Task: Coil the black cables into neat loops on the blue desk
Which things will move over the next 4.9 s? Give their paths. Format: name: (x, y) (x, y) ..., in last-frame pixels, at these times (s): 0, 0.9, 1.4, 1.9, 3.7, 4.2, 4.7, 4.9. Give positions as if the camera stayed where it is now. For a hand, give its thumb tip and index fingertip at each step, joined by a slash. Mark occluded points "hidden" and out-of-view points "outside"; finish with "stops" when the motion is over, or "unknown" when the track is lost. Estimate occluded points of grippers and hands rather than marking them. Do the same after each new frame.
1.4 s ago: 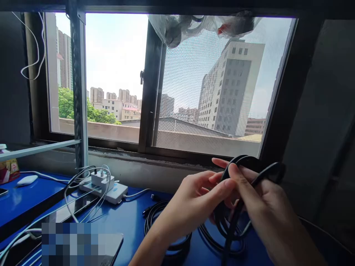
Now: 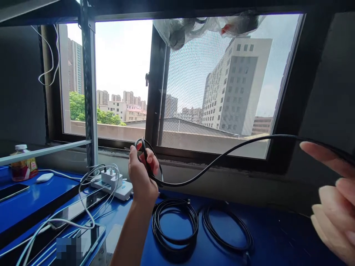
black HDMI cable: (202, 171) (213, 167) (212, 197) (214, 205) hidden hidden (251, 179) (227, 173)
left hand: (133, 145)/(143, 155) (112, 152)/(124, 164) (149, 144)/(147, 143) (196, 160)/(203, 155) unknown

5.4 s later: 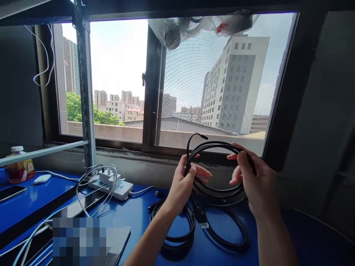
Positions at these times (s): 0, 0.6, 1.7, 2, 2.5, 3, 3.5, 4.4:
black HDMI cable: (219, 172) (196, 174) (187, 169) (186, 168) (186, 167) (185, 172) (176, 178) (181, 186)
left hand: (202, 160)/(198, 157) (181, 163)/(188, 169) (171, 159)/(173, 159) (165, 156)/(167, 158) (166, 156)/(165, 159) (170, 157)/(172, 156) (163, 161)/(170, 163) (171, 174)/(177, 176)
right hand: (237, 148)/(228, 145) (202, 160)/(209, 144) (203, 163)/(201, 162) (195, 158)/(196, 171) (192, 158)/(186, 166) (197, 160)/(195, 188) (184, 162)/(186, 155) (187, 160)/(186, 170)

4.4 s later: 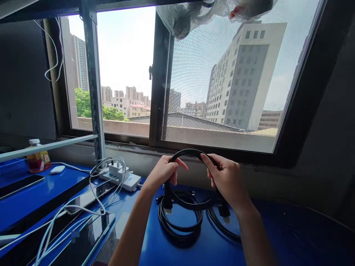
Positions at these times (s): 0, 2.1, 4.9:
black HDMI cable: (191, 179) (181, 210) (175, 206)
left hand: (180, 167)/(186, 169) (174, 187)/(172, 185) (196, 162)/(198, 161)
right hand: (199, 153)/(196, 164) (186, 193)/(188, 192) unknown

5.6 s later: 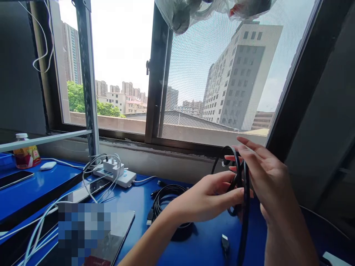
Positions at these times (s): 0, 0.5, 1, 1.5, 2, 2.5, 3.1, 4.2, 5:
black HDMI cable: (236, 185) (231, 182) (221, 185) (209, 169) (215, 158) (235, 156) (217, 182) (214, 182) (203, 184)
left hand: (261, 188)/(250, 196) (259, 180)/(244, 185) (228, 155)/(234, 151) (222, 157)/(222, 150) (178, 137)/(183, 134) (155, 136)/(161, 134) (136, 139)/(141, 138) (195, 135)/(193, 145) (198, 139)/(191, 152)
right hand: (236, 142)/(234, 139) (236, 140)/(224, 141) (220, 195)/(240, 227) (226, 171)/(225, 204) (283, 142)/(281, 140) (300, 141)/(310, 141) (310, 147)/(327, 143) (245, 153)/(238, 158) (202, 174)/(194, 161)

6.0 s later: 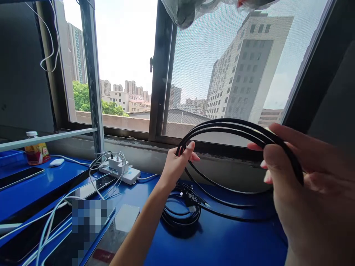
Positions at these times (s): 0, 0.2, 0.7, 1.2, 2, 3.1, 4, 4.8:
black HDMI cable: (239, 166) (216, 168) (228, 185) (218, 180) (223, 164) (216, 155) (208, 167) (200, 167)
left hand: (196, 141)/(195, 161) (187, 135)/(174, 160) (197, 144)/(185, 166) (191, 144)/(180, 162) (223, 175)/(228, 195) (194, 146)/(196, 143) (203, 146)/(197, 149) (196, 147)/(194, 145)

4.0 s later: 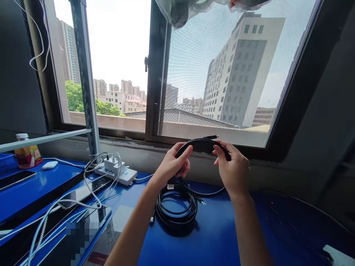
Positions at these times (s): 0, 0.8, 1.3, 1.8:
black HDMI cable: (202, 166) (195, 166) (195, 172) (187, 178)
left hand: (197, 145)/(192, 149) (190, 146)/(189, 144) (191, 152)/(183, 156) (183, 151)/(173, 163)
right hand: (216, 142)/(210, 142) (205, 144)/(210, 151) (202, 153)/(210, 165) (192, 147)/(193, 145)

